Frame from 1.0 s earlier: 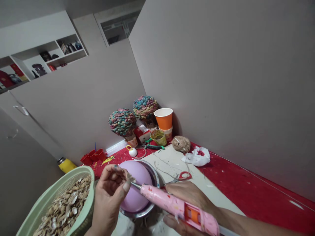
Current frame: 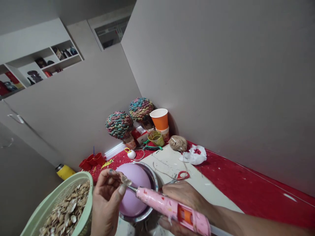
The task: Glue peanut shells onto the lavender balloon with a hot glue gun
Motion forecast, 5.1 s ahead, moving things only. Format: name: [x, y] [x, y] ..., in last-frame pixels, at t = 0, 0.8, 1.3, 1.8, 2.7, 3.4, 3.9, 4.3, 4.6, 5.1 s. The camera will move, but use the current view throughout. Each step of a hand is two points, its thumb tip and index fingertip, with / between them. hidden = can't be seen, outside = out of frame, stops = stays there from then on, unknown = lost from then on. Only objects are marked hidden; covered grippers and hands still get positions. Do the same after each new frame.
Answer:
pink hot glue gun: [170, 207] [164, 167] [173, 173] hidden hidden [161, 163] stops
peanut shell: [124, 178] [86, 184] [41, 193] [52, 191] [111, 188] hidden hidden hidden [119, 184] [117, 188]
left hand: [124, 182]/[115, 174] [78, 187]/[75, 172] [35, 199]/[30, 188] [54, 190]/[47, 185] [113, 187]/[112, 186] [118, 189]/[118, 190] [119, 188]/[121, 191] [118, 188]/[122, 191] [119, 186]/[121, 187] [109, 185]/[108, 179]
right hand: [167, 221]/[176, 223] [159, 172]/[169, 173] [175, 177]/[177, 172] [135, 217]/[113, 173] [144, 212]/[121, 170] [142, 213]/[119, 171] [140, 212]/[118, 171] [138, 210]/[118, 171] [142, 212]/[118, 174] [144, 210]/[120, 182]

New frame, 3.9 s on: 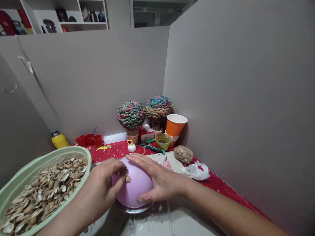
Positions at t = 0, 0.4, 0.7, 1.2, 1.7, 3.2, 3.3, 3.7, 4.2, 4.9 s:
lavender balloon: [134, 184] [133, 183] [134, 184] [135, 184] [137, 184] [141, 187] [142, 187] [141, 188] [138, 185] [130, 184]
peanut shell: hidden hidden [127, 172] [123, 175] [124, 175] [127, 175] [128, 176] [128, 176] [132, 172] [115, 181]
left hand: [125, 176]/[127, 179] [125, 175]/[129, 180] [126, 174]/[128, 176] [114, 170]/[114, 163] [120, 168]/[123, 158] [132, 183]/[126, 162] [132, 183]/[127, 162] [132, 183]/[127, 162] [119, 173]/[125, 161] [104, 168]/[109, 154]
right hand: [139, 204]/[126, 159] [139, 202]/[126, 158] [140, 205]/[126, 162] [142, 203]/[125, 170] [143, 204]/[126, 173] [128, 176]/[128, 182] [128, 176]/[129, 183] [127, 178]/[129, 186] [136, 181]/[124, 165] [183, 184]/[175, 183]

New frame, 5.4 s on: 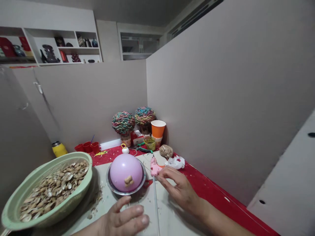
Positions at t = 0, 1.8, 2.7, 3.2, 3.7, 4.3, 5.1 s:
peanut shell: [128, 179] [120, 176] [121, 179] [119, 173] stops
right hand: [158, 175]/[163, 184] [122, 173]/[125, 150] [123, 180]/[126, 150] [124, 171]/[128, 151] [125, 167]/[125, 151] [122, 184]/[116, 170] [158, 173]/[158, 168]

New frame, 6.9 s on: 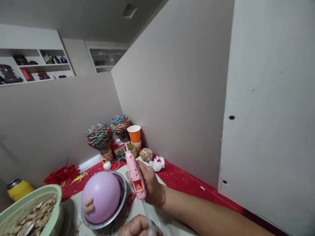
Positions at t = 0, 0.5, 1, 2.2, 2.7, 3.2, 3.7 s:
pink hot glue gun: [135, 174] [136, 173] [134, 175] [133, 176] [135, 171] [132, 176] [130, 179]

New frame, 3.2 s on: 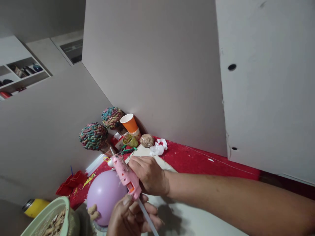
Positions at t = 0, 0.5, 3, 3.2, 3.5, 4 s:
pink hot glue gun: [127, 176] [126, 179] [131, 167] [132, 165] stops
right hand: [126, 176]/[131, 175] [128, 175]/[130, 176] [123, 175]/[133, 182] [124, 174]/[134, 181] [126, 172]/[135, 179] [126, 172]/[133, 178]

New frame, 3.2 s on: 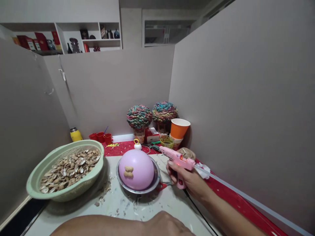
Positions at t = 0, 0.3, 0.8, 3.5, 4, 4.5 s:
pink hot glue gun: [178, 160] [179, 161] [184, 161] hidden hidden [195, 170]
peanut shell: hidden hidden hidden hidden [70, 159] [129, 173]
right hand: [168, 161]/[169, 172] [169, 161]/[169, 171] [175, 161]/[172, 170] unknown

